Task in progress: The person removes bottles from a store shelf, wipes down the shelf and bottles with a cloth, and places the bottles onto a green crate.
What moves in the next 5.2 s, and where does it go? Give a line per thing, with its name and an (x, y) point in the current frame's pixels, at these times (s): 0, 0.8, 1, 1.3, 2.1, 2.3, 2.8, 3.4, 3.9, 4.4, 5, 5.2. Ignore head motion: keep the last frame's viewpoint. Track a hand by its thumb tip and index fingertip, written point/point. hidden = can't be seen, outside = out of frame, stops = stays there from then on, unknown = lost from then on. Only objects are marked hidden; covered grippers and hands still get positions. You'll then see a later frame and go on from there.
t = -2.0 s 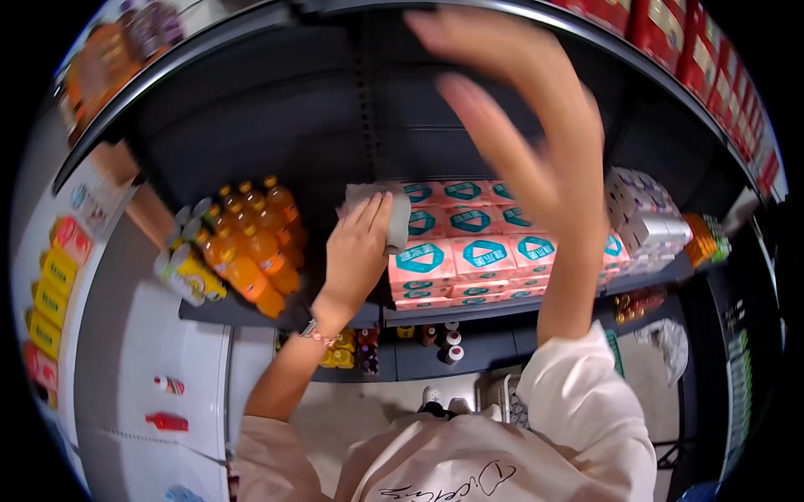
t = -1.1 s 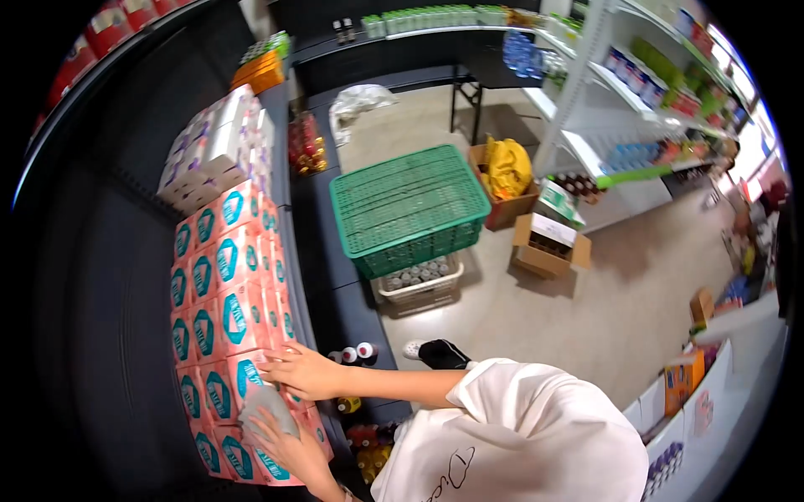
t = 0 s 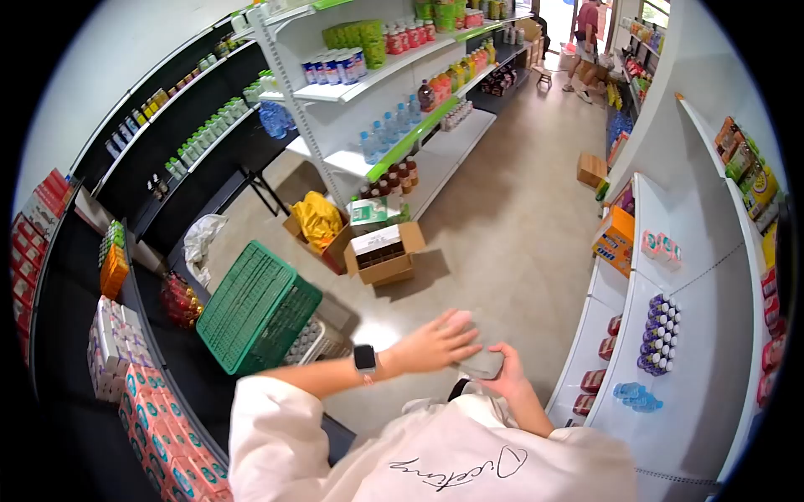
grey and pink cloth: (479, 356) (510, 207) (506, 183) (504, 155) (500, 82) (505, 84) (470, 46) (428, 18) (442, 12) (449, 15) (459, 20) (474, 32)
pink drink bottle with white cap: hidden (429, 31) (429, 31) (429, 31) (429, 31) (429, 31) (429, 31) (429, 30) (428, 30) (442, 34) (461, 40) (484, 55)
left hand: (453, 360)/(480, 341) (473, 238)/(474, 233) (473, 225)/(478, 215) (480, 161)/(480, 152) (491, 47)/(500, 52) (490, 47)/(492, 50) (461, 29)/(460, 30) (448, 35)/(446, 34) (440, 31)/(434, 28) (438, 35)/(432, 34) (464, 36)/(456, 34) (487, 49)/(477, 51)
right hand: (493, 347)/(480, 344) (520, 208)/(507, 206) (510, 185)/(506, 186) (505, 160)/(508, 164) (503, 85)/(503, 88) (508, 84)/(506, 86) (470, 46)/(469, 48) (431, 23)/(428, 16) (440, 15)/(439, 8) (442, 20)/(436, 16) (466, 22)/(457, 19) (483, 35)/(476, 31)

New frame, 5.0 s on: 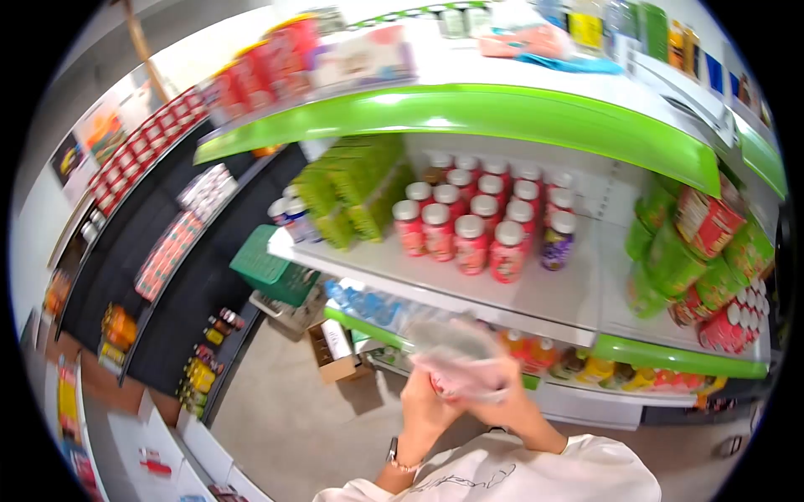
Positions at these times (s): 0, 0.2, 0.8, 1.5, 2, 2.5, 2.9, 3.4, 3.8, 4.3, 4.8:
grey and pink cloth: (457, 358) (342, 414) (234, 482) (189, 395) (169, 347) (167, 316) (172, 307) (193, 279) (209, 280) (222, 273) (234, 258)
pink drink bottle with white cap: (443, 383) (377, 446) outside (186, 418) (170, 360) (164, 332) (167, 320) (187, 286) (206, 278) (213, 263) (231, 249)
left hand: (469, 389)/(440, 361) (402, 457)/(380, 429) outside/(262, 500) (197, 424)/(181, 417) (166, 365)/(161, 351) (160, 329)/(157, 323) (163, 317)/(163, 313) (186, 284)/(187, 277) (204, 282)/(205, 270) (211, 265)/(215, 258) (229, 247)/(233, 246)
right hand: (459, 389)/(458, 350) (367, 446)/(343, 421) (244, 490)/(239, 485) (196, 415)/(194, 413) (178, 343)/(172, 351) (177, 313)/(170, 314) (181, 307)/(175, 308) (200, 279)/(195, 280) (216, 275)/(215, 281) (227, 264)/(226, 271) (236, 255)/(237, 259)

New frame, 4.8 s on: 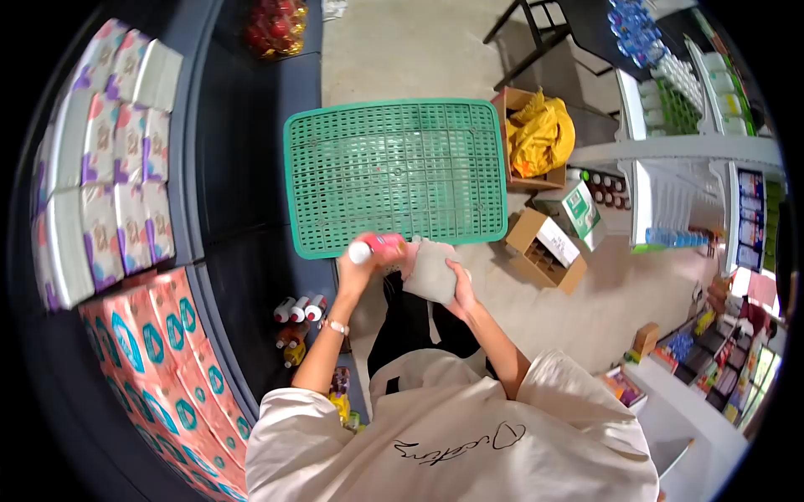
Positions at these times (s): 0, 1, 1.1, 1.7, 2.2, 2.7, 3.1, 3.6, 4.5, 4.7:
grey and pink cloth: (430, 269) (528, 345) (533, 364) (559, 444) (621, 437) (644, 414) (668, 390) (709, 365) (741, 309) (744, 298)
pink drink bottle with white cap: (377, 250) (361, 206) stops
left hand: (383, 251)/(375, 237) (426, 296)/(423, 297) (478, 333)/(474, 330) (561, 448)/(563, 437) (614, 446)/(620, 436) (648, 417)/(649, 413) (665, 394)/(666, 393) (705, 365)/(706, 365) (736, 310)/(736, 309) (740, 300)/(741, 299)
right hand: (450, 259)/(428, 258) (543, 352)/(527, 340) (545, 370)/(534, 358) (556, 444)/(556, 437) (620, 446)/(617, 430) (637, 415)/(638, 407) (663, 393)/(663, 388) (706, 367)/(705, 366) (738, 312)/(739, 310) (742, 300)/(742, 298)

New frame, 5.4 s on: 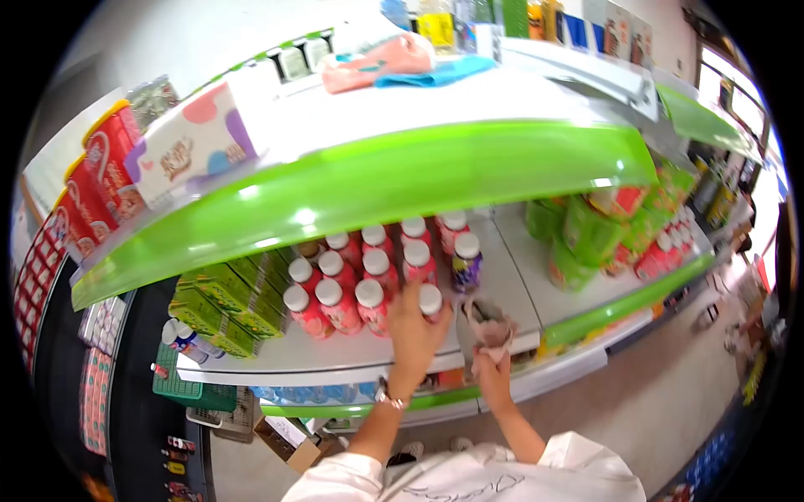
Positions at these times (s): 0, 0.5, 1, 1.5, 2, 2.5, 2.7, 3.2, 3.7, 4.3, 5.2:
grey and pink cloth: (484, 331) (455, 395) (309, 495) outside (162, 470) (141, 467) (143, 454) (111, 457) (113, 447) (109, 406) (134, 373)
pink drink bottle with white cap: (431, 306) (434, 424) outside outside outside (160, 485) (155, 479) (126, 471) (126, 461) (119, 419) (142, 372)
left hand: (443, 299)/(418, 272) (446, 422)/(422, 408) outside outside outside (152, 483)/(150, 486) (147, 481)/(147, 482) (119, 469)/(118, 470) (119, 459)/(121, 459) (113, 415)/(116, 417) (141, 371)/(140, 368)
right hand: (476, 352)/(478, 347) (430, 414)/(422, 403) (300, 501)/(297, 500) outside (154, 451)/(156, 460) (139, 466)/(140, 464) (139, 451)/(144, 453) (110, 456)/(116, 459) (112, 450)/(117, 452) (110, 406)/(110, 403) (133, 370)/(136, 371)

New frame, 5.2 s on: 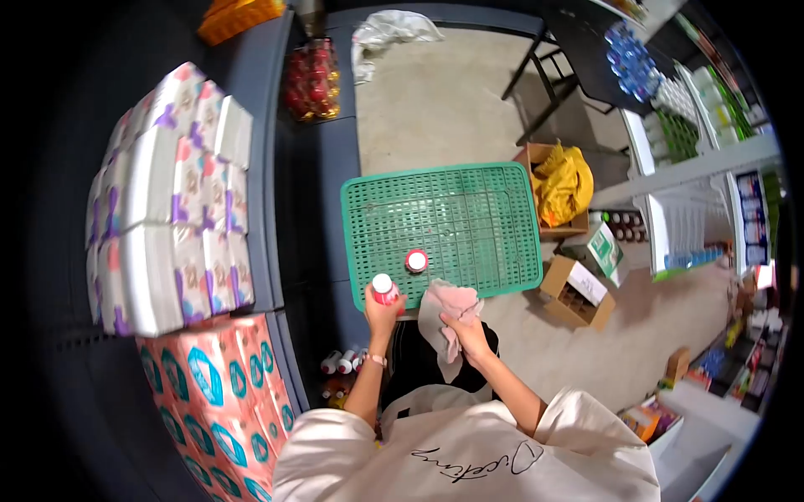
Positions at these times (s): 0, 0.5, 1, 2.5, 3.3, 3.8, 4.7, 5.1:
grey and pink cloth: (448, 319) (495, 322) (527, 385) (574, 448) (609, 433) (652, 418) (746, 334) (779, 270)
pink drink bottle with white cap: (384, 291) (386, 267) (386, 267) hidden hidden hidden hidden hidden
left hand: (405, 295)/(380, 283) (401, 274)/(381, 255) (404, 308)/(400, 298) (588, 357)/(583, 354) (606, 344)/(600, 342) (660, 349)/(655, 349) (750, 314)/(749, 311) (767, 285)/(769, 284)
right hand: (445, 315)/(444, 307) (497, 323)/(489, 322) (532, 386)/(526, 379) (576, 447)/(574, 444) (612, 432)/(608, 429) (654, 420)/(652, 417) (747, 338)/(745, 335) (776, 275)/(778, 271)

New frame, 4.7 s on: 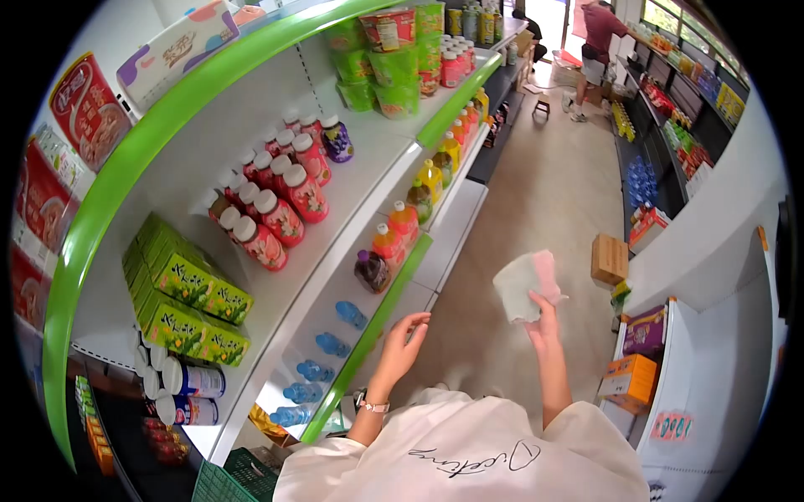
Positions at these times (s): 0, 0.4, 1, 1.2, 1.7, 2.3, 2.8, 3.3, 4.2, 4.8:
grey and pink cloth: (528, 285) (401, 122) (288, 114) (295, 115) (320, 110) (352, 86) (256, 140) (314, 137) (273, 148) (239, 139)
left hand: (425, 327)/(426, 316) (374, 237)/(375, 225) (341, 117)/(314, 111) (345, 115)/(314, 120) (343, 125)/(332, 132) (344, 123)/(311, 122) (323, 138)/(287, 134) (340, 155)/(322, 151) (314, 166)/(285, 179) (311, 184)/(283, 186)
right hand: (532, 293)/(533, 281) (408, 140)/(404, 128) (296, 110)/(288, 108) (302, 112)/(287, 110) (335, 113)/(316, 111) (372, 76)/(346, 81) (264, 137)/(263, 137) (328, 140)/(321, 137) (281, 167)/(275, 163) (244, 130)/(241, 130)

